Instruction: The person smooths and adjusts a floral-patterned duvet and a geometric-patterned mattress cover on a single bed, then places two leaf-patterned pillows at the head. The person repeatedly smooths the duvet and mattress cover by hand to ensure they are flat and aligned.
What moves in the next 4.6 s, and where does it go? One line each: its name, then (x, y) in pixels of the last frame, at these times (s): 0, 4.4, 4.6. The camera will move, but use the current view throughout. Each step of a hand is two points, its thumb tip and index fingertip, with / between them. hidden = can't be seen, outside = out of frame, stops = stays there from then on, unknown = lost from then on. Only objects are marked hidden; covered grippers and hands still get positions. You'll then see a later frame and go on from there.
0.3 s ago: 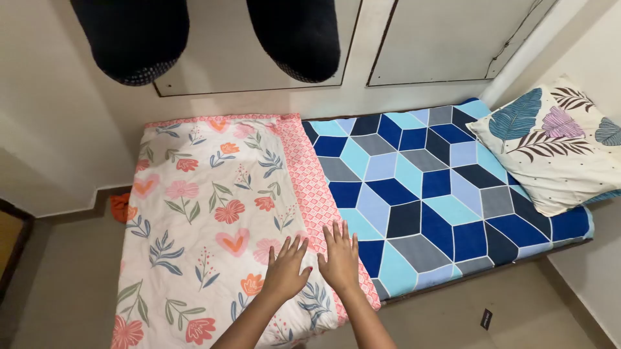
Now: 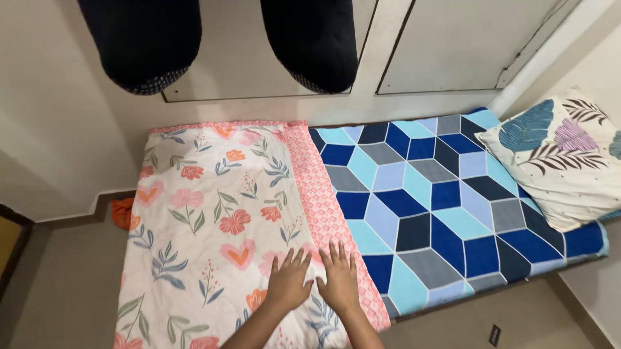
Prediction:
floral duvet with pink border: (237, 250) (277, 260) (281, 247)
left hand: (310, 283)/(308, 253) (288, 189)/(280, 185) (300, 204)/(291, 195)
right hand: (319, 280)/(323, 250) (307, 171)/(306, 164) (308, 211)/(304, 201)

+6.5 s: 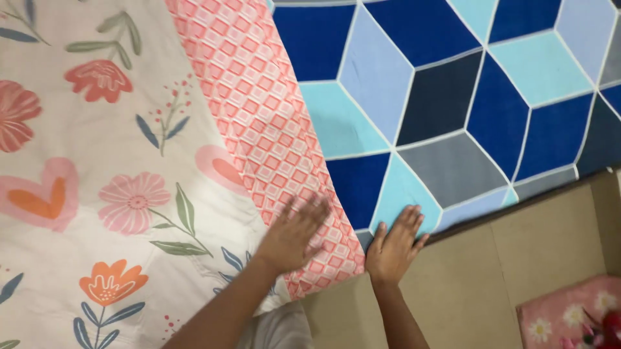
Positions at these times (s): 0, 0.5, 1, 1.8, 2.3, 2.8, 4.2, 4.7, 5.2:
floral duvet with pink border: (126, 179) (116, 176) (136, 166) (154, 157) (142, 161) (137, 133) (141, 166) (118, 149) (103, 144)
left hand: (325, 243)/(328, 204) (339, 298)/(370, 268) (257, 145)/(247, 116) (308, 96)/(302, 96) (285, 52)/(264, 43) (283, 10)/outside (354, 150)/(354, 128) (340, 207)/(325, 193) (316, 228)/(303, 212)
right hand: (370, 220)/(398, 198) (335, 153)/(346, 118) (280, 175)/(276, 142) (328, 137)/(333, 144) (328, 155)/(335, 162) (333, 151)/(339, 162) (346, 230)/(367, 218) (321, 252)/(335, 254) (324, 259)/(326, 261)

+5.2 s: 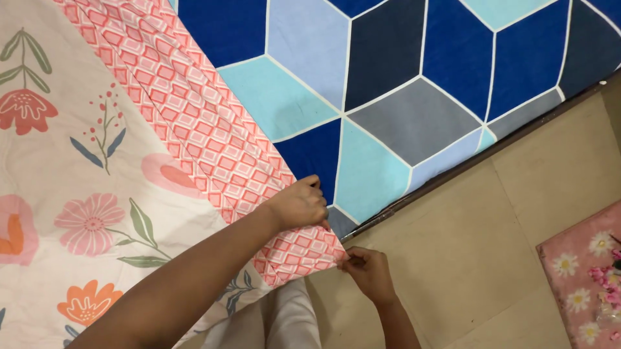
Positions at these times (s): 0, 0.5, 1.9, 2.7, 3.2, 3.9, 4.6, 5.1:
floral duvet with pink border: (97, 194) (78, 207) (84, 276) (33, 227) (32, 222) (5, 229) (24, 233) (6, 242)
left hand: (324, 230)/(308, 216) (256, 215)/(238, 184) (136, 322)/(155, 303) (110, 264)/(117, 250) (94, 283)/(92, 262) (64, 304)/(50, 281) (107, 278)/(110, 265) (105, 265)/(114, 249)
right hand: (341, 257)/(343, 259) (279, 246)/(273, 214) (207, 277)/(172, 296) (124, 265)/(93, 283) (137, 254)/(109, 254) (87, 303)/(72, 308) (131, 245)/(117, 238) (110, 326)/(106, 317)

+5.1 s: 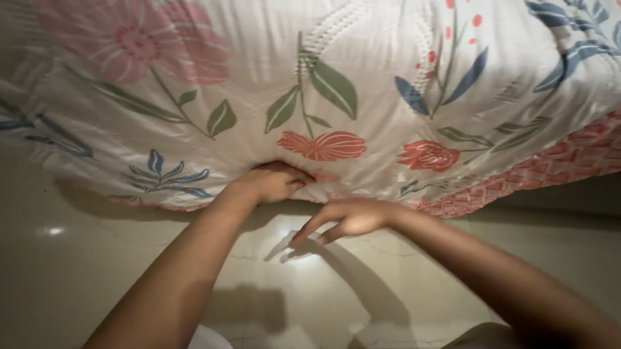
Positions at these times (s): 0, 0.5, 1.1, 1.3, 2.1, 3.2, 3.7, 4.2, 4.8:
floral duvet with pink border: (281, 97) (282, 92) (312, 100) (311, 95) (336, 107) outside outside stops
left hand: (303, 188)/(310, 181) (352, 190)/(382, 189) (369, 195)/(377, 204) (391, 222)/(389, 223) (449, 201)/(449, 213) (544, 190)/outside (503, 56)/(510, 18) (481, 44)/(491, 9) (451, 26)/outside
right hand: (328, 244)/(301, 238) (359, 184)/(338, 172) (504, 192)/(451, 148) (451, 206)/(411, 176) (519, 232)/(475, 199) outside (501, 58)/(535, 36) (472, 51)/(501, 27) outside

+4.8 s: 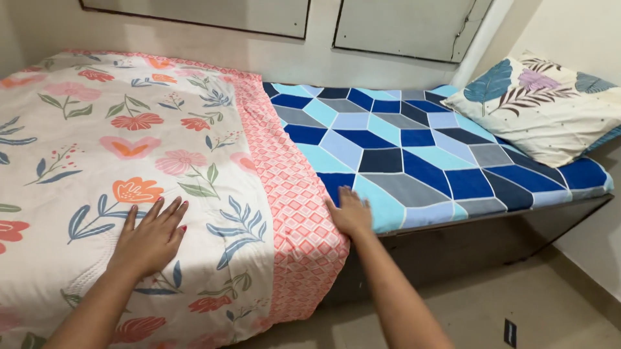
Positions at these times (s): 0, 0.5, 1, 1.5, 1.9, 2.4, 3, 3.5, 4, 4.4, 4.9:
left hand: (180, 234)/(182, 207) (331, 209)/(324, 188) (334, 171)/(326, 155) (350, 167)/(357, 155) (354, 162)/(351, 145) (373, 160)/(355, 147) (380, 142)/(369, 129) (366, 127)/(355, 119) (364, 128)/(356, 116) (365, 135)/(356, 122) (349, 108)/(344, 102)
right hand: (325, 205)/(342, 189) (351, 199)/(365, 185) (353, 198)/(361, 184) (352, 185)/(353, 171) (377, 155)/(375, 144) (396, 156)/(389, 146) (374, 139)/(365, 131) (360, 126)/(352, 120) (351, 115)/(344, 108) (348, 113)/(343, 105) (349, 105)/(347, 98)

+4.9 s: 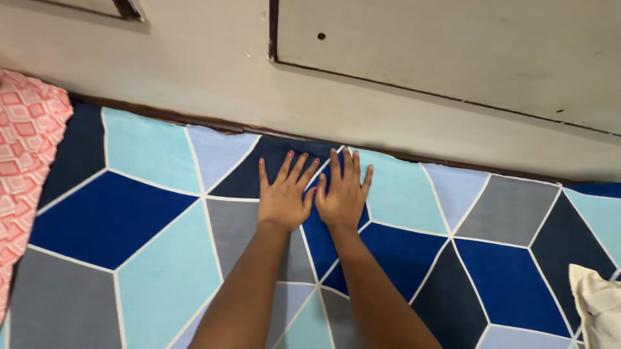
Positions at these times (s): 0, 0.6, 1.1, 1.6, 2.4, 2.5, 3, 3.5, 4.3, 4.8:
blue geometric mattress cover: (315, 257) (321, 261) (320, 261) (324, 268) (350, 283) (349, 283) (350, 279) (389, 278) (397, 268) (399, 268)
left hand: (313, 193)/(317, 163) (324, 192)/(326, 156) (330, 183)/(324, 154) (354, 177)/(350, 161) (398, 203)/(400, 172) (399, 203)/(398, 170) (460, 202)/(459, 168) (454, 202)/(456, 171) (447, 209)/(451, 177) (443, 207)/(450, 175)
right hand: (324, 179)/(336, 153) (327, 179)/(340, 156) (341, 175)/(343, 158) (377, 178)/(380, 163) (404, 183)/(401, 171) (413, 182)/(410, 168) (466, 183)/(463, 172) (548, 185)/(549, 185) (606, 194)/(610, 184) (588, 197)/(593, 201)

